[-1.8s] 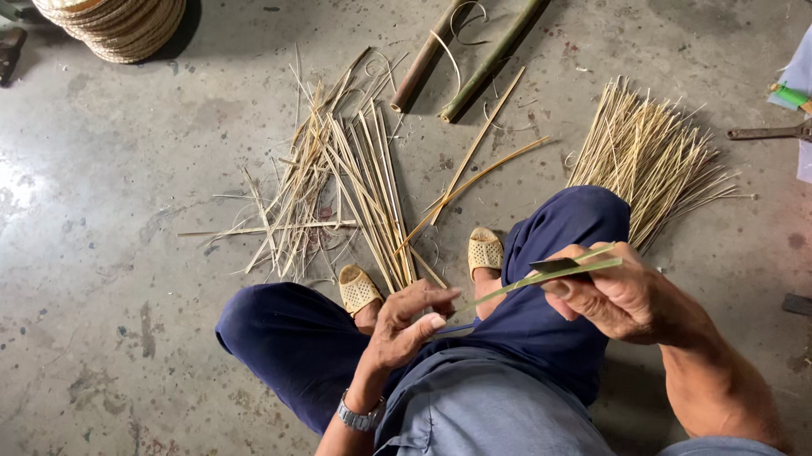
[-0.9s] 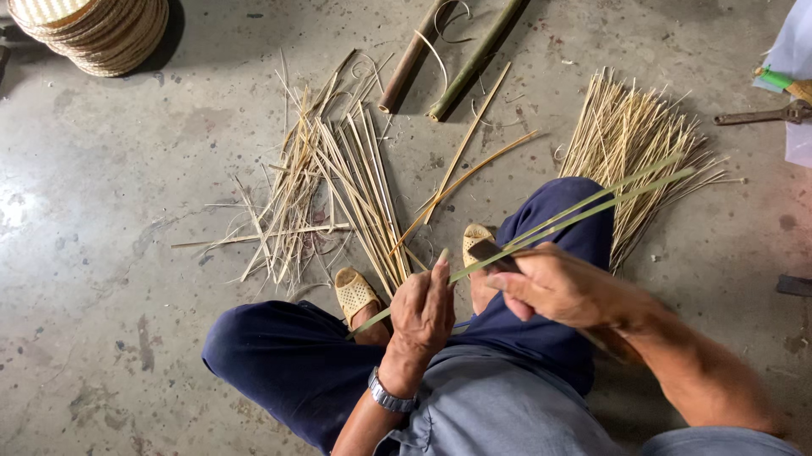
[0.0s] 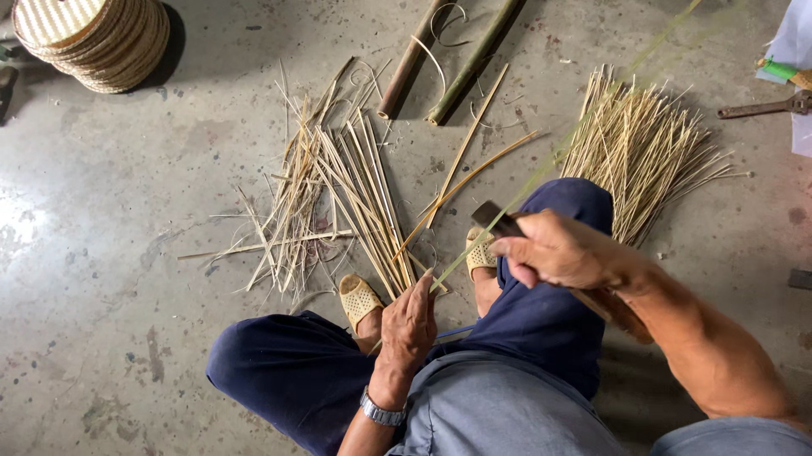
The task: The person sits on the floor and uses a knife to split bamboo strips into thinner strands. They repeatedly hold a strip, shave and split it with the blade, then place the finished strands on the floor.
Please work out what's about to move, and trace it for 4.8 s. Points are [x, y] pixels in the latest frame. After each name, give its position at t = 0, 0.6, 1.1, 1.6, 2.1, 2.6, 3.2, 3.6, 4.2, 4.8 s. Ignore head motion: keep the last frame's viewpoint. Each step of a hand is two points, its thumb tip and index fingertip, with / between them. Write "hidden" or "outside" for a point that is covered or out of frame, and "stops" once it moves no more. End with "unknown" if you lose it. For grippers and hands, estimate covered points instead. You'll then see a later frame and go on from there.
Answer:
knife with wooden handle: [558, 269] [553, 265] [538, 279] [514, 300] [514, 303] [484, 277] [459, 236] [440, 262] [517, 268] [518, 333]
long green bamboo strip: [558, 155] [569, 148] [546, 149] [544, 154] [536, 151] [477, 140] [430, 143] [267, 180] [428, 258] [427, 305]
thin pale bamboo strand: hidden hidden hidden hidden hidden hidden [456, 142] [450, 171] stops
left hand: [431, 294]/[427, 271] [417, 292]/[397, 268] [427, 297]/[422, 286] [437, 279]/[427, 264] [439, 283]/[435, 267] [438, 275]/[445, 271] [437, 287]/[449, 279] [153, 244]/[172, 162] [427, 278]/[429, 253] [463, 338]/[457, 308]
right hand: [503, 246]/[510, 270] [497, 237]/[506, 261] [480, 251]/[483, 275] [456, 272]/[457, 285] [451, 271]/[453, 288] [449, 243]/[451, 246] [430, 201]/[426, 203] [395, 263]/[402, 264] [500, 229]/[479, 228] [497, 344]/[474, 317]

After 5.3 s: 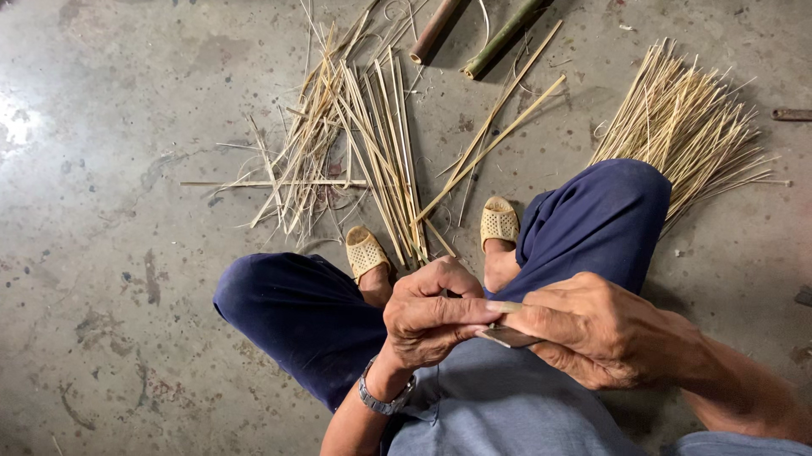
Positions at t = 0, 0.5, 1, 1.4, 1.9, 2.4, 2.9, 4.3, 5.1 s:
knife with wooden handle: [546, 332] [561, 331] [559, 331] [558, 325] [565, 336] [570, 337] [565, 335] [559, 338] [544, 324]
long green bamboo strip: [454, 294] [444, 296] [437, 296] [430, 302] [426, 302] [428, 302] [430, 302] [432, 307] [424, 306]
left hand: [492, 336]/[493, 307] [499, 354]/[496, 327] [500, 354]/[497, 325] [501, 337]/[495, 313] [497, 361]/[494, 337] [498, 363]/[490, 339] [499, 361]/[492, 336] [500, 341]/[497, 314] [493, 330]/[489, 307]
right hand: [529, 350]/[499, 310] [532, 367]/[507, 340] [530, 371]/[514, 347] [524, 358]/[513, 339] [526, 369]/[512, 341] [526, 367]/[513, 338] [523, 366]/[508, 338] [529, 355]/[517, 334] [523, 343]/[503, 319]

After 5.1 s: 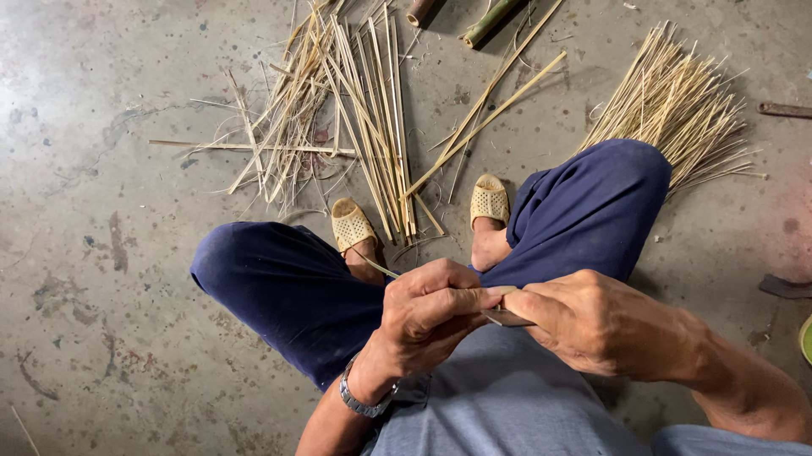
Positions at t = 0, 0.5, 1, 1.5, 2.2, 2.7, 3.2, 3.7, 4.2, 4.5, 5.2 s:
knife with wooden handle: [548, 314] [552, 313] [580, 302] [564, 284] [584, 275] [600, 279] [593, 268] [569, 273] [589, 259] [564, 267] [568, 261]
long green bamboo strip: [425, 289] [424, 284] [439, 282] [464, 272] [476, 257] [512, 238] [557, 223] [591, 210] [612, 197] [610, 193] [591, 193]
left hand: [497, 317]/[497, 295] [488, 318]/[489, 274] [469, 287]/[470, 268] [492, 285]/[491, 259] [463, 258]/[464, 237] [466, 235]/[470, 215] [486, 246]/[475, 211] [467, 246]/[474, 219] [449, 247]/[447, 217] [461, 239]/[462, 215] [441, 251]/[445, 227]
right hand: [524, 332]/[508, 306] [510, 327]/[509, 307] [525, 303]/[528, 286] [520, 291]/[513, 271] [542, 261]/[526, 257] [558, 256]/[549, 267] [547, 246]/[543, 259] [523, 259]/[512, 266] [546, 239]/[557, 266] [520, 253]/[507, 256] [521, 246]/[510, 252]

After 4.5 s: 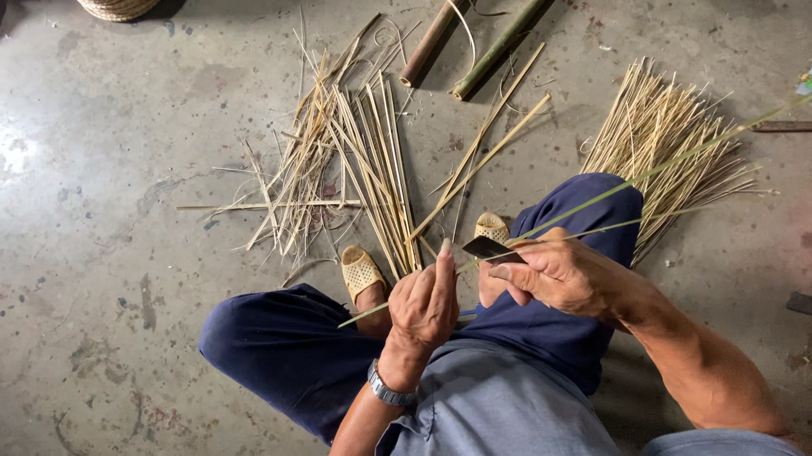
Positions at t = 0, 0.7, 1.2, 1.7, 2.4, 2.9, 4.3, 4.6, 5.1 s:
knife with wooden handle: [547, 282] [550, 276] [529, 280] [541, 276] [520, 284] [528, 277] [500, 255] [486, 260] [485, 264]
long green bamboo strip: [577, 209] [562, 211] [580, 190] [585, 194] [580, 192] [591, 187] [453, 138] stops
left hand: [450, 265]/[445, 243] [435, 279]/[433, 256] [459, 273]/[452, 246] [425, 286]/[419, 261] [439, 284]/[436, 259] [431, 290]/[419, 257] [444, 270]/[444, 247] [448, 273]/[445, 248] [448, 268]/[447, 263]
right hand: [503, 273]/[494, 277] [504, 266]/[496, 273] [481, 272]/[492, 289] [497, 273]/[482, 269] [470, 286]/[478, 290] [483, 280]/[472, 276] [471, 238]/[462, 225] [447, 238]/[446, 235] [449, 244]/[449, 246]

